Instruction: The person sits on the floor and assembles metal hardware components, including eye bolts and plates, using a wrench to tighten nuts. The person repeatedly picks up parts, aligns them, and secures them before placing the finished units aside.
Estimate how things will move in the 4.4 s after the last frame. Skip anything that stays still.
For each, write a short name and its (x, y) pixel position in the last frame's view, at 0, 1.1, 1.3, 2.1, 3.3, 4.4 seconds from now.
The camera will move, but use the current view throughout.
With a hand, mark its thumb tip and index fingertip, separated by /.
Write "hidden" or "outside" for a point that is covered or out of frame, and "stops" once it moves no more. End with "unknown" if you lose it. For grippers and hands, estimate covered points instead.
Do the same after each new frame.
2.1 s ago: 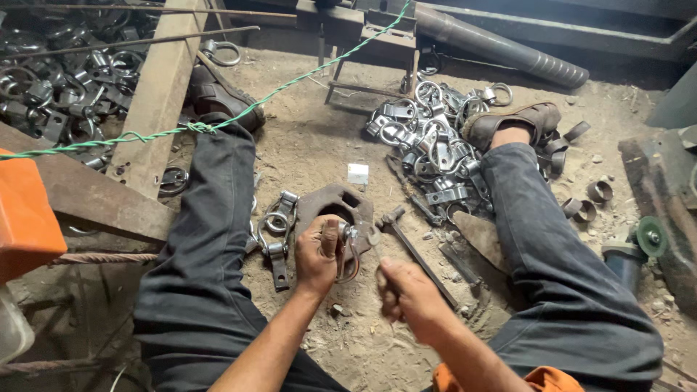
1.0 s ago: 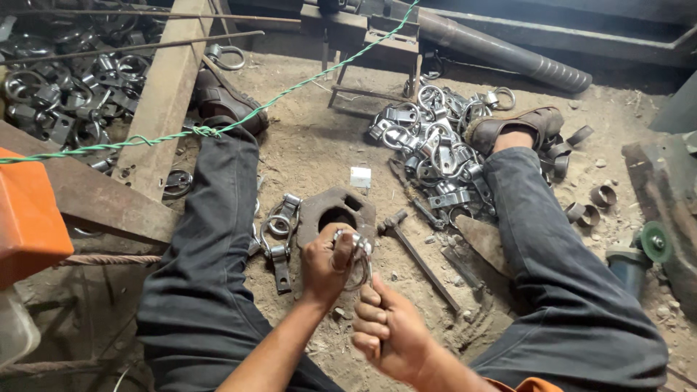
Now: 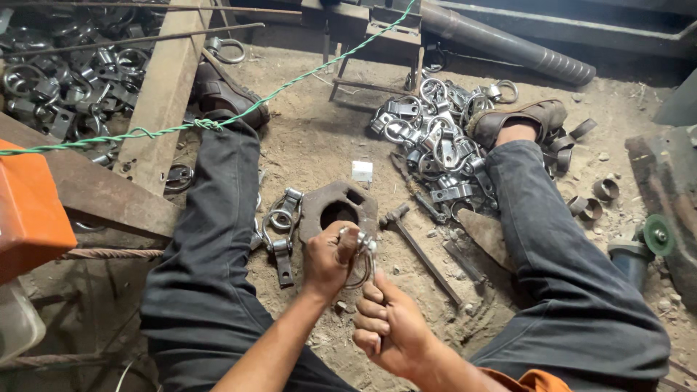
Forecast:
steel open-ended wrench: (372, 287) (377, 285) (390, 261) (373, 286) (401, 261) (393, 262)
left hand: (353, 234)/(356, 246) (350, 233)/(355, 241) (336, 220)/(352, 243) (358, 239)/(356, 236) (361, 228)/(375, 254) (357, 225)/(377, 251)
right hand: (382, 271)/(379, 298) (385, 271)/(386, 297) (388, 260)/(403, 288) (382, 276)/(380, 308) (398, 266)/(415, 273) (390, 263)/(409, 287)

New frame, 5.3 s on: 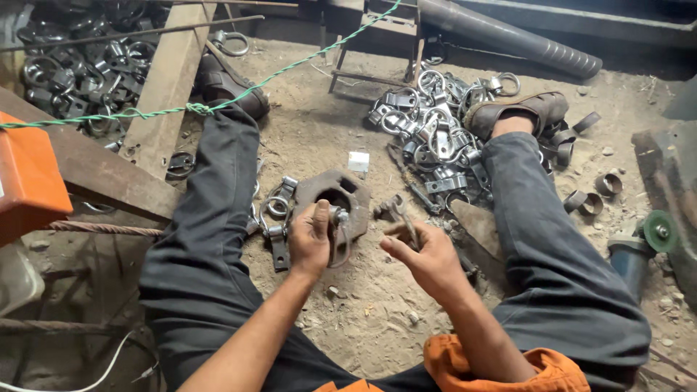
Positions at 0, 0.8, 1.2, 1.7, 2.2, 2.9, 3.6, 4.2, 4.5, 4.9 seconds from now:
chrome ring and bracket assembly with bolt: (338, 231) (423, 228) (432, 238) (415, 236) (382, 252) (379, 251) (350, 283) (346, 251) (372, 250) (381, 243)
steel open-ended wrench: (409, 226) (451, 212) (456, 214) (431, 224) (409, 232) (398, 255) (386, 280) (414, 240) (408, 233) (419, 232)
slim double open-ended wrench: hidden hidden hidden (327, 262) hidden hidden (299, 325) hidden hidden hidden
left hand: (325, 203)/(334, 224) (299, 273)/(294, 270) (285, 269)/(286, 271) (323, 281)/(323, 262) (353, 247)/(368, 232) (345, 238)/(366, 258) (324, 240)/(346, 290) (319, 254)/(328, 272) (350, 256)/(356, 273) (350, 255)/(372, 255)
right hand: (385, 241)/(386, 237) (441, 219)/(419, 220) (451, 229)/(431, 239) (429, 233)/(409, 234) (391, 246)/(381, 247) (389, 253)/(392, 249) (368, 267)/(357, 266) (384, 246)/(375, 233) (386, 238)/(378, 250) (397, 232)/(385, 239)

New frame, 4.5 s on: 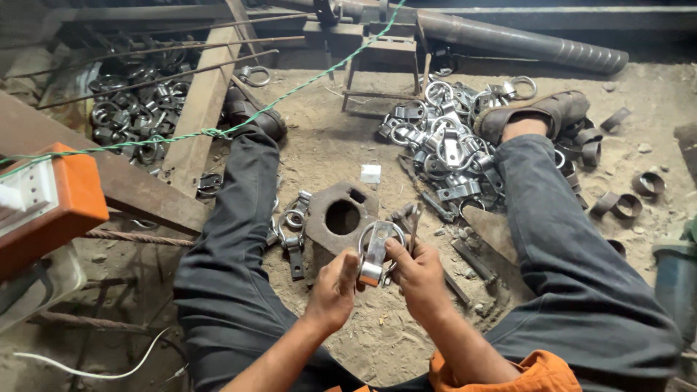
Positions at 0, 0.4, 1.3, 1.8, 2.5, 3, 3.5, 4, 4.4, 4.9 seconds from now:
chrome ring and bracket assembly with bolt: (377, 253) (382, 245) (368, 248) (342, 240) (344, 229) (351, 240) (346, 235) (346, 231) (353, 240) (344, 234)
steel open-ended wrench: (413, 237) (420, 235) (396, 228) (376, 265) (370, 289) (380, 265) (369, 284) (371, 295) (381, 267) (367, 288)
slim double open-ended wrench: hidden hidden (357, 311) (349, 304) (344, 289) (355, 304) (350, 295) (353, 298) (355, 301) (347, 293)
left hand: (350, 255)/(364, 276) (350, 254)/(378, 258) (364, 247)/(375, 265) (327, 232)/(342, 257) (335, 234)/(350, 245) (338, 230)/(355, 249) (333, 232)/(353, 250) (334, 236)/(353, 250) (338, 231)/(357, 246) (330, 232)/(351, 247)
right hand: (391, 242)/(385, 253) (397, 234)/(387, 242) (394, 234)/(383, 236) (371, 267)/(376, 274) (373, 271)/(369, 292) (374, 265)/(395, 276) (372, 270)/(376, 296) (377, 273)/(375, 299) (376, 268)/(397, 279) (368, 270)/(372, 298)

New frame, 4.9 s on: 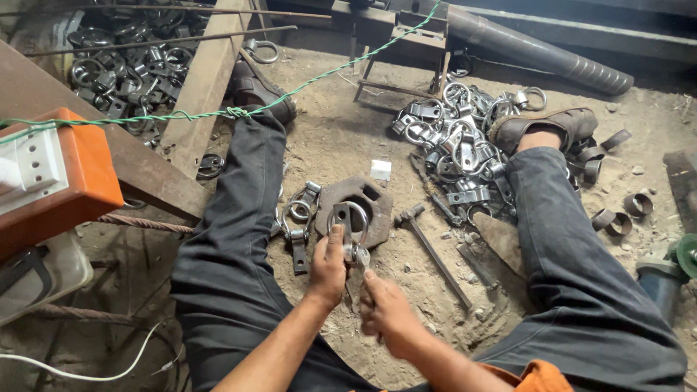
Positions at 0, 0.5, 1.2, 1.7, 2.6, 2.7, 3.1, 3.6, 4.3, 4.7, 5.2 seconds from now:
chrome ring and bracket assembly with bolt: (347, 231) (361, 235) (397, 261) (388, 258) (360, 237) (361, 238) (371, 244) (356, 237) (364, 238) (375, 250) (359, 238)
steel open-ended wrench: (369, 289) (422, 245) (428, 240) (410, 242) (391, 268) (390, 269) (391, 270) (379, 279) (393, 271) (393, 275) (379, 280)
slim double open-ended wrench: (348, 294) (350, 298) (360, 314) (359, 317) (363, 304) (363, 304) (352, 311) (356, 300) (361, 307) (352, 316) (359, 304)
left hand: (333, 228)/(354, 245) (348, 234)/(365, 254) (356, 251)/(394, 241) (384, 254)/(397, 248) (344, 228)/(365, 246) (346, 227)/(368, 246) (359, 229)/(373, 255) (342, 227)/(362, 247) (345, 225)/(369, 248) (362, 235)/(379, 258) (342, 229)/(363, 245)
right hand: (370, 271)/(374, 300) (396, 253)/(402, 241) (408, 244)/(407, 248) (392, 249)/(390, 247) (387, 270)/(398, 271) (385, 270)/(401, 275) (386, 272)/(407, 276) (373, 272)/(381, 295) (388, 271)/(408, 281) (387, 278)/(407, 282) (375, 274)/(381, 297)

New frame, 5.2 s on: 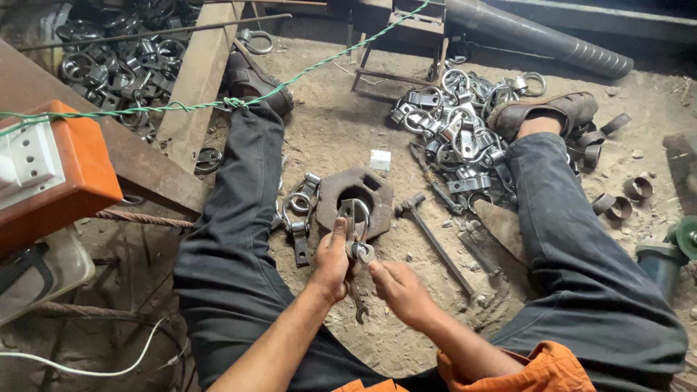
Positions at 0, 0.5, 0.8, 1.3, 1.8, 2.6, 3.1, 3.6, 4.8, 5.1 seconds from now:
chrome ring and bracket assembly with bolt: (354, 229) (354, 227) (352, 225) (352, 221) (336, 218) (348, 219) (350, 220) (355, 219) (345, 223) (348, 225)
steel open-ended wrench: (376, 270) (368, 297) (373, 289) (382, 280) (365, 270) (378, 256) (374, 260) (388, 252) (379, 264) (380, 258)
slim double open-ended wrench: (356, 294) (354, 284) (353, 278) (353, 273) (353, 268) (357, 259) (360, 253) (361, 257) (351, 266) (353, 267)
left hand: (337, 220)/(359, 235) (341, 226)/(357, 240) (338, 223)/(356, 236) (339, 219)/(353, 227) (320, 213)/(337, 223) (345, 223)/(352, 215) (343, 224)/(351, 213) (345, 225)/(359, 214) (325, 221)/(350, 219) (330, 221)/(361, 226)
right hand: (371, 264)/(378, 287) (374, 266)/(371, 296) (374, 262)/(375, 289) (380, 258)/(371, 276) (366, 276)/(366, 289) (375, 262)/(376, 261) (372, 271)/(379, 267) (366, 269)/(370, 261) (357, 278)/(362, 274) (357, 274)/(364, 272)

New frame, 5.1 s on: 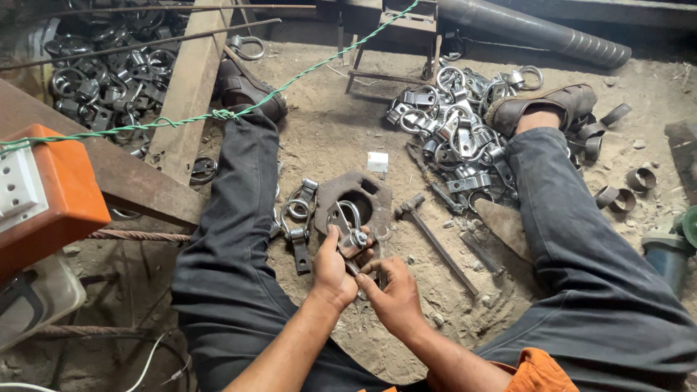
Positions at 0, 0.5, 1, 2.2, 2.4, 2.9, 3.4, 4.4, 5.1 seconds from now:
chrome ring and bracket assembly with bolt: (348, 229) (348, 224) (354, 227) (341, 225) (338, 225) (358, 233) (370, 242) (347, 226) (362, 236)
steel open-ended wrench: (381, 261) (399, 244) (394, 256) (400, 245) (392, 254) (396, 263) (401, 269) (368, 284) (392, 267)
slim double open-ended wrench: (355, 271) (359, 284) (368, 288) (365, 279) (364, 279) (370, 296) (369, 304) (355, 277) (363, 302)
left hand: (330, 225)/(362, 229) (329, 218)/(349, 222) (332, 218)/(357, 229) (322, 218)/(343, 232) (321, 218)/(342, 231) (339, 221)/(360, 233) (356, 228)/(375, 239) (337, 219)/(351, 221) (346, 219)/(369, 227)
right hand: (358, 278)/(366, 275) (398, 249)/(400, 214) (394, 260)/(388, 248) (423, 261)/(401, 265) (407, 269)/(393, 248) (399, 269)/(394, 267) (398, 273)/(417, 275) (373, 283)/(368, 311) (386, 266)/(412, 289)

